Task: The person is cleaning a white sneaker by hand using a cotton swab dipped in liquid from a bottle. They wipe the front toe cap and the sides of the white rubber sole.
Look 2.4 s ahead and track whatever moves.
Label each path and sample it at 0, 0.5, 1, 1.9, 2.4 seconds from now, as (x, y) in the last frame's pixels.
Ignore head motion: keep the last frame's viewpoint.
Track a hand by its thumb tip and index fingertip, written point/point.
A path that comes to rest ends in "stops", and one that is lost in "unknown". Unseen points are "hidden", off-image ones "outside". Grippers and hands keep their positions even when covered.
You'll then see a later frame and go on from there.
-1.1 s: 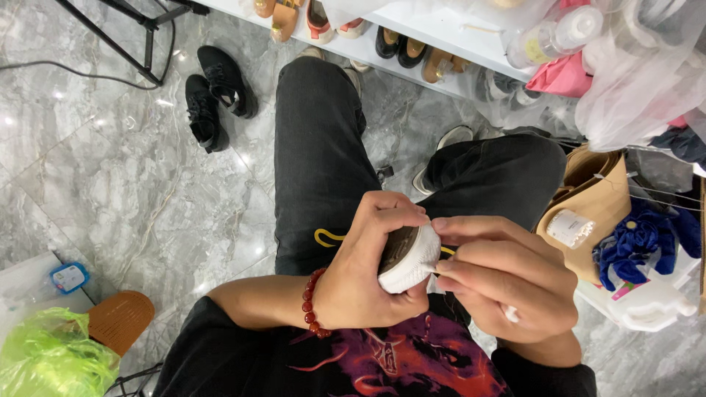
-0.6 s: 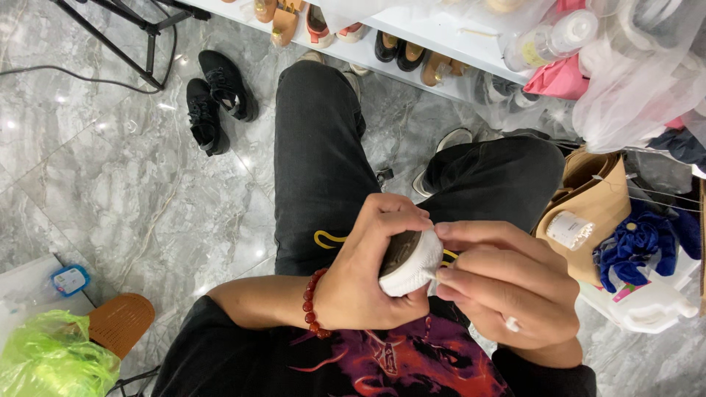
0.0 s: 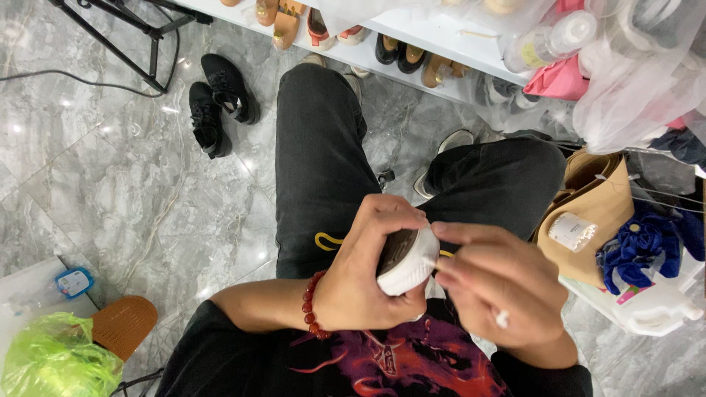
white sneaker: (407, 262) (409, 264) (412, 266) (409, 289) (403, 279)
cotton swab: (464, 291) (465, 299) (461, 302) (521, 290) (489, 289)
left hand: (421, 273)/(422, 217) (425, 279)/(416, 219) (423, 281)/(418, 224) (422, 307)/(446, 257) (418, 286)/(434, 240)
right hand: (433, 266)/(443, 258) (434, 274)/(441, 266) (427, 270)/(437, 261) (472, 298)/(474, 271) (443, 275)/(460, 258)

